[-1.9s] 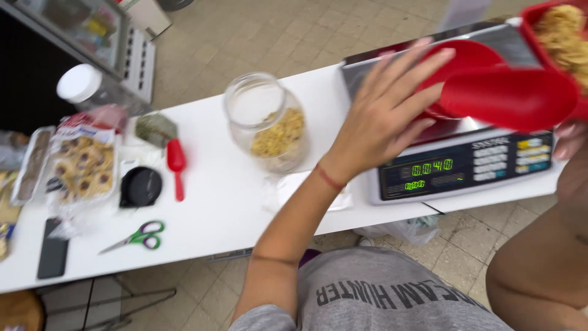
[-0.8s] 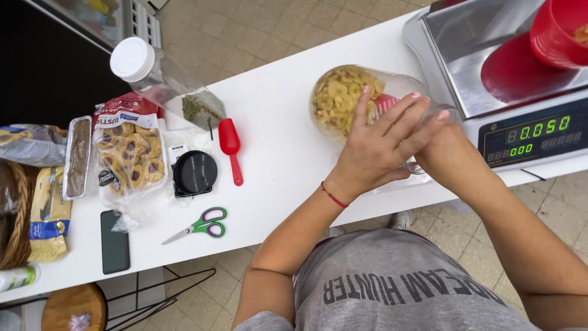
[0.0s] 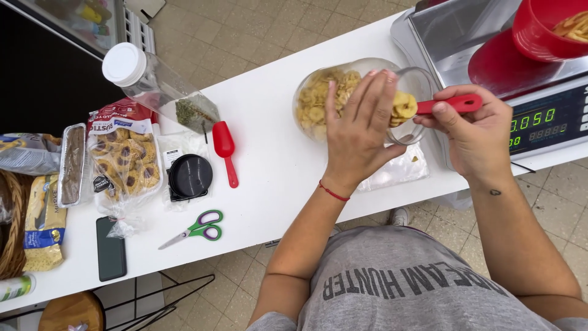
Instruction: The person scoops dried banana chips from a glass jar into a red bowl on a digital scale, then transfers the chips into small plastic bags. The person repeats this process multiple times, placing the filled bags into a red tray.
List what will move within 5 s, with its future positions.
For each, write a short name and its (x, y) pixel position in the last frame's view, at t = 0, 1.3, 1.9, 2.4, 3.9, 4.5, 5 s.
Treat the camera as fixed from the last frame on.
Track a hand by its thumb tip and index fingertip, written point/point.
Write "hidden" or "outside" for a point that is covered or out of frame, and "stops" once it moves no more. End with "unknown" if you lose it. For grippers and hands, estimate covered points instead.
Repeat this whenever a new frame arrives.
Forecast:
clear jar of banana chips: (358, 103) (374, 71) (392, 62) (393, 73) stops
red plastic scoop: (421, 108) (447, 52) outside outside outside (509, 179) (540, 63)
left hand: (419, 140)/(392, 80) (413, 95)/(339, 36) (441, 72)/(371, 28) outside outside (406, 114)/(360, 83) (421, 86)/(351, 45)
right hand: (435, 105)/(438, 98) (498, 37)/(488, 33) outside outside outside (545, 144)/(519, 151) outside

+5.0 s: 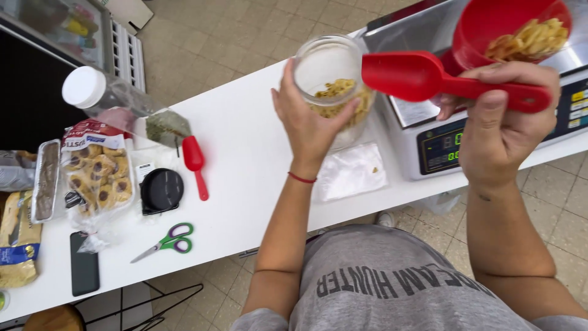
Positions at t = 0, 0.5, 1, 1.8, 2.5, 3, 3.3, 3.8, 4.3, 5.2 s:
clear jar of banana chips: (333, 90) (323, 114) (327, 120) (308, 106) (322, 99) (311, 80) (302, 83) (302, 92) stops
red plastic scoop: (441, 83) (354, 111) (370, 161) (359, 122) (385, 90) (433, 69) (565, 62) outside outside outside
small plastic bag of banana chips: (528, 40) (528, 40) (528, 40) (528, 40) (528, 40) (528, 40) (528, 40) (528, 40) (541, 40) outside
left hand: (359, 100)/(292, 62) (356, 162)/(335, 123) (355, 161)/(357, 133) (336, 142)/(288, 94) (353, 126)/(298, 80) (332, 95)/(268, 56) (320, 83)/(251, 55) (507, 39)/outside (550, 45)/(583, 3) (569, 23)/outside
right hand: (493, 94)/(491, 78) (372, 145)/(364, 133) (358, 159)/(360, 154) (393, 119)/(397, 116) (427, 78)/(429, 81) (485, 54)/(487, 62) outside outside outside outside

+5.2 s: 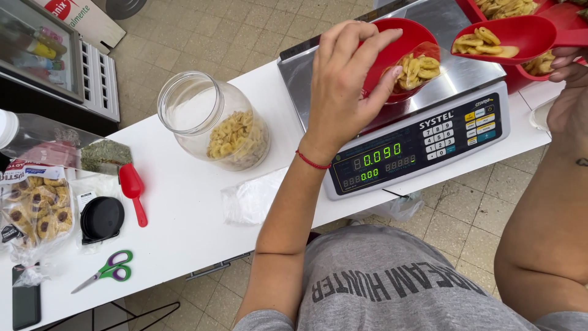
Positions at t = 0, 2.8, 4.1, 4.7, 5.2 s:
red plastic scoop: (533, 39) hidden (224, 131) (220, 118) (220, 118)
left hand: (396, 64)/(396, 33) (358, 82)/(347, 52) (219, 120)/(130, 109) (230, 123)/(162, 114) (412, 94)/(426, 72)

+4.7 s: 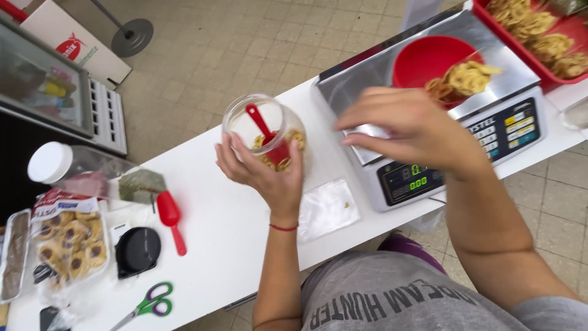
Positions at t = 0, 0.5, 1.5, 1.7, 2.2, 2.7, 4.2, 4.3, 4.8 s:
small plastic bag of banana chips: (462, 80) (468, 77) (451, 72) (441, 69) (496, 37) (557, 47) outside outside outside
left hand: (300, 140)/(240, 135) (480, 101)/(498, 80) (478, 82)/(473, 80) (469, 62)/(466, 61) outside outside outside outside outside
right hand: (345, 140)/(337, 128) (494, 57)/(494, 47) (473, 42)/(481, 42) (480, 30)/(485, 32) outside (556, 83)/(540, 31) outside outside outside

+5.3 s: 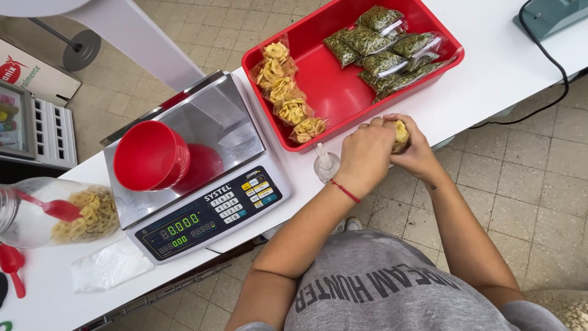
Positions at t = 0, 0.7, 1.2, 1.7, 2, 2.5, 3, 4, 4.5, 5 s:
small plastic bag of banana chips: (398, 135) (395, 136) (389, 142) (389, 134) (388, 137) (387, 121) (342, 105) (341, 111) (341, 111) hidden
left hand: (388, 148)/(386, 137) (377, 135)/(378, 138) (367, 128)/(378, 129) (364, 123)/(375, 127) (358, 118)/(372, 125) (380, 114)/(368, 111) (332, 103)/(322, 108) (290, 133)/(287, 112) (264, 181)/(261, 165) (112, 257)/(99, 243)
right hand: (376, 158)/(389, 118) (414, 138)/(411, 134) (422, 139)/(418, 133) (419, 138)/(412, 134) (417, 138)/(413, 134) (417, 119)/(411, 111) (367, 100)/(370, 100) (319, 80)/(323, 104) (313, 64)/(315, 83) (313, 204)/(305, 216)

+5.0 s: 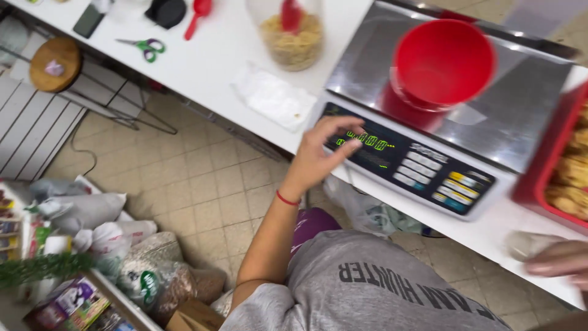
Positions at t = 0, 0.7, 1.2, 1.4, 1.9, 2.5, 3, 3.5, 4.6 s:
empty clear plastic bag: hidden (274, 122) (284, 122) (283, 119) (269, 114) (199, 93) (242, 106) (261, 115) (272, 144)
left hand: (360, 142)/(363, 122) (248, 116)/(251, 111) (259, 113)/(258, 112) (255, 109)/(259, 108) (241, 99)/(243, 97) (187, 76)/(185, 74) (226, 100)/(227, 95) (240, 114)/(242, 105) (251, 124)/(256, 130)
right hand: (575, 276)/(532, 269) (265, 164)/(268, 146) (272, 162)/(281, 145) (271, 158)/(279, 138) (267, 162)/(274, 141) (233, 117)/(248, 96) (273, 88)/(269, 107) (296, 100)/(289, 129) (304, 133)/(300, 157)

